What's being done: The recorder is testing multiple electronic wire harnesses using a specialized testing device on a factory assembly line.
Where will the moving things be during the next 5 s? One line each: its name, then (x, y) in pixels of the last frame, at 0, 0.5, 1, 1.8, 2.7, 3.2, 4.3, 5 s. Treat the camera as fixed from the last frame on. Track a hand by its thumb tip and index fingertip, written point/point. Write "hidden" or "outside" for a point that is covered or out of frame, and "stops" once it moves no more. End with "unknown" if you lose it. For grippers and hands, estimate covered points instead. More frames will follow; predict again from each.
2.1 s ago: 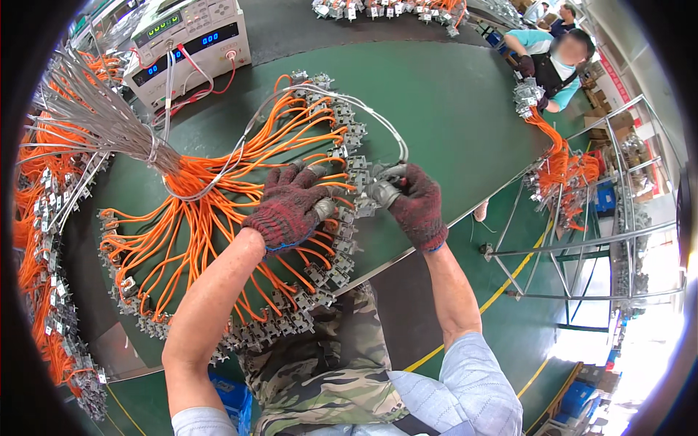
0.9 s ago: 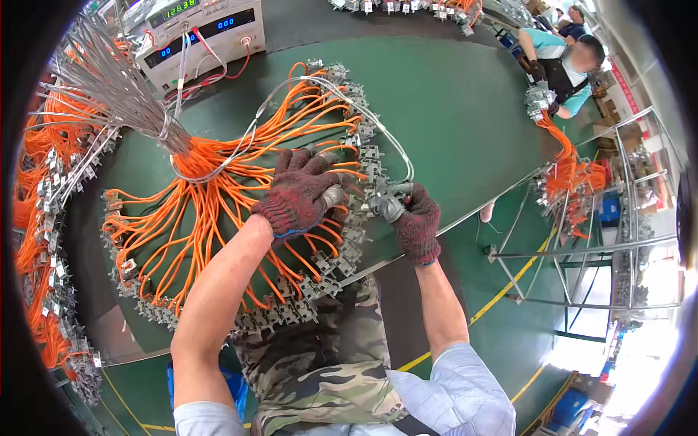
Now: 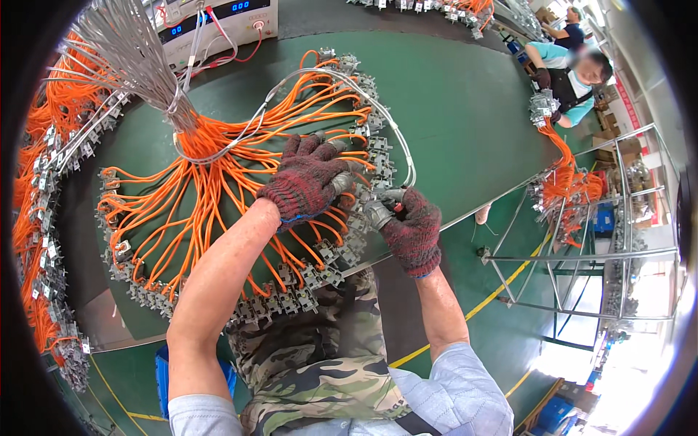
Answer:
fanned bundle of orange wire harnesses: (231, 166) (229, 167) (233, 165) (227, 168) (222, 169) (217, 155) (224, 154) (224, 153)
test probe with white cable: (389, 195) (406, 217) (402, 228) (395, 240) (378, 234) (394, 167) (388, 194) (378, 207)
left hand: (345, 182)/(348, 165) (345, 184)/(349, 165) (345, 183)/(348, 165) (347, 183)/(348, 166) (289, 304)/(290, 280) (312, 255)/(305, 221) (132, 205)/(113, 186) (138, 195)/(134, 188)
right hand: (373, 207)/(381, 197) (390, 221)/(399, 212) (382, 231)/(392, 225) (371, 244)/(383, 238) (355, 235)/(369, 234) (376, 171)/(383, 174) (370, 199)/(378, 194) (357, 209)/(369, 204)

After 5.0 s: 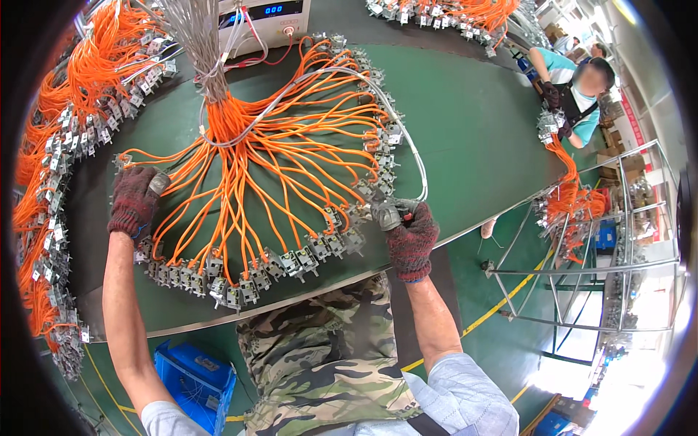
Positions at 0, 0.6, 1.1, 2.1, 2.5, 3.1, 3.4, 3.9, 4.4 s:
test probe with white cable: (401, 207) (380, 204) (378, 204) (397, 219) (392, 232) (377, 242) (372, 240) (375, 235) (402, 177)
left hand: (159, 180)/(153, 174) (165, 181)/(158, 176) (166, 180)/(160, 174) (168, 185)/(158, 167) (158, 220)/(140, 186) (155, 241)/(133, 208) (158, 239)/(135, 208) (160, 239)/(138, 213) (197, 249)/(171, 232)
right hand: (382, 207)/(393, 204) (359, 203)/(372, 202) (358, 203)/(372, 203) (380, 218)/(395, 224) (371, 230)/(384, 229) (356, 243)/(371, 239) (350, 240)/(365, 236) (352, 234)/(367, 231) (391, 178)/(398, 178)

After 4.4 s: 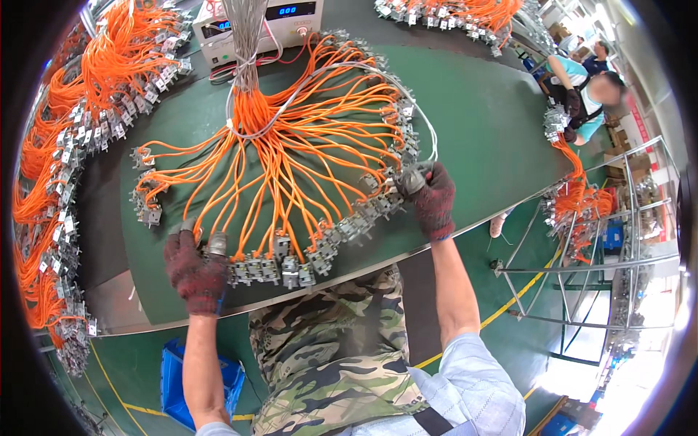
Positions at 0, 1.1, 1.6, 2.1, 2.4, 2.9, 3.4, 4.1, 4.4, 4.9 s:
fanned bundle of orange wire harnesses: (269, 142) (286, 141) stops
test probe with white cable: (418, 170) (421, 179) (411, 184) (416, 209) (406, 216) (404, 215) (404, 222) (402, 233) (398, 238) (389, 250)
left hand: (216, 239)/(189, 223) (198, 182)/(191, 177) (167, 201)/(164, 188) stops
right hand: (407, 171)/(413, 171) (404, 187)/(413, 184) (393, 186)/(405, 189) (395, 209)/(408, 208) (384, 221)/(400, 215) (383, 228)/(397, 220) (386, 226)/(395, 220) (384, 236)/(393, 230) (376, 242)/(390, 235) (366, 255)/(382, 248)

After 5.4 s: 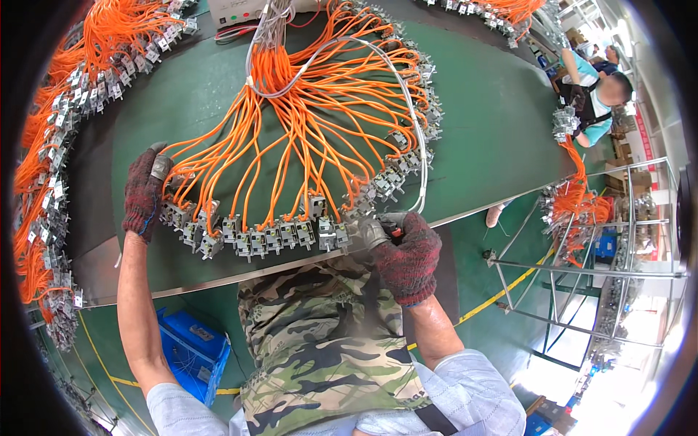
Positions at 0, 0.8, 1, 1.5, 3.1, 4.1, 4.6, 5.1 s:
fanned bundle of orange wire harnesses: (290, 104) (290, 103) (290, 104) (289, 102) (335, 101) (364, 102) (365, 102) (355, 103)
test probe with white cable: (390, 222) (392, 213) (394, 215) (376, 213) (451, 144) (449, 196) (486, 187) (464, 189)
left hand: (163, 159)/(162, 145) (164, 159)/(163, 146) (164, 160)/(163, 148) (166, 159)/(164, 148) (229, 172)/(217, 161) (422, 229)/(421, 201) (406, 183)/(422, 163) (391, 190)/(411, 169)
right hand: (371, 226)/(385, 223) (370, 218)/(391, 220) (373, 218)/(393, 221) (354, 221)/(369, 213) (452, 147)/(447, 147) (428, 208)/(452, 176) (466, 191)/(472, 176) (446, 188)/(459, 181)

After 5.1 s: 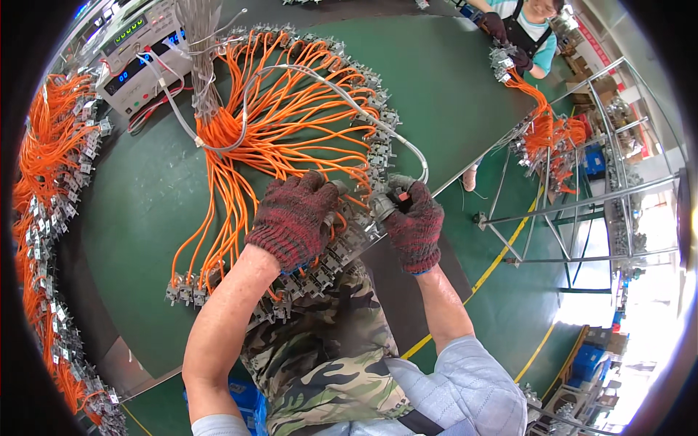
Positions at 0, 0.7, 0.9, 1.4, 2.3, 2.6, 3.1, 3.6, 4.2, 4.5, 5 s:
test probe with white cable: (399, 190) (393, 190) (388, 190) (396, 200) (389, 208) (392, 221) (386, 221) (387, 215) (385, 231) (386, 231) (383, 245)
left hand: (324, 220)/(337, 191) (318, 228)/(331, 204) (317, 229)/(330, 205) (319, 227)/(332, 204) (319, 225)/(330, 204) (320, 223)/(329, 203) (320, 222)/(328, 203) (320, 223)/(328, 202) (322, 221)/(328, 203) (321, 222)/(329, 202) (324, 245)/(315, 202)
right hand: (378, 197)/(392, 183) (371, 202)/(379, 187) (371, 203)/(378, 185) (371, 211)/(384, 191) (368, 221)/(379, 206) (374, 236)/(381, 220) (369, 237)/(374, 222) (371, 231)/(375, 217) (367, 245)/(373, 231) (365, 243)/(372, 230) (360, 258)/(368, 244)

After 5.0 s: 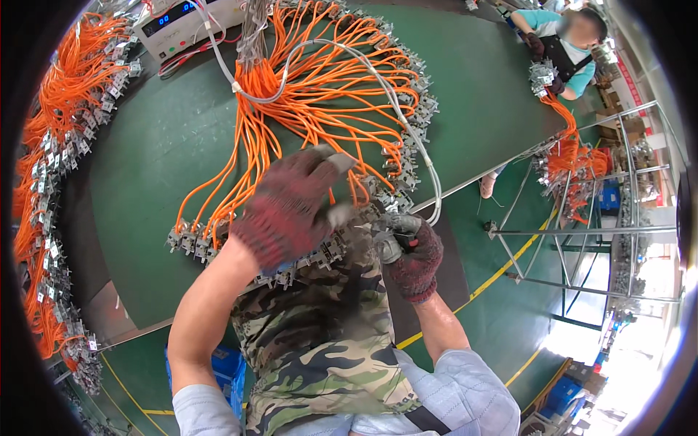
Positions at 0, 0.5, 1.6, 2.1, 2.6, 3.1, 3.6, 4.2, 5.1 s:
fanned bundle of orange wire harnesses: (286, 109) (283, 107) (306, 91) (304, 92) (300, 91) (301, 93) (310, 83) (303, 83) (294, 85)
test probe with white cable: (404, 227) (397, 215) (415, 186) (404, 193) (381, 188) (380, 235) (363, 230) (370, 227) (354, 220)
left hand: (348, 214)/(346, 169) (305, 261)/(295, 232) (340, 222)/(327, 184) (341, 213)/(328, 187) (344, 228)/(324, 186) (321, 231)/(304, 190) (319, 231)/(306, 189) (301, 224)/(297, 195) (290, 233)/(262, 188)
right hand: (379, 236)/(389, 224) (374, 225)/(385, 214) (394, 190)/(401, 180) (379, 198)/(388, 186) (360, 199)/(372, 184) (349, 239)/(369, 219) (342, 242)/(350, 225) (344, 237)/(357, 217) (326, 230)/(338, 205)

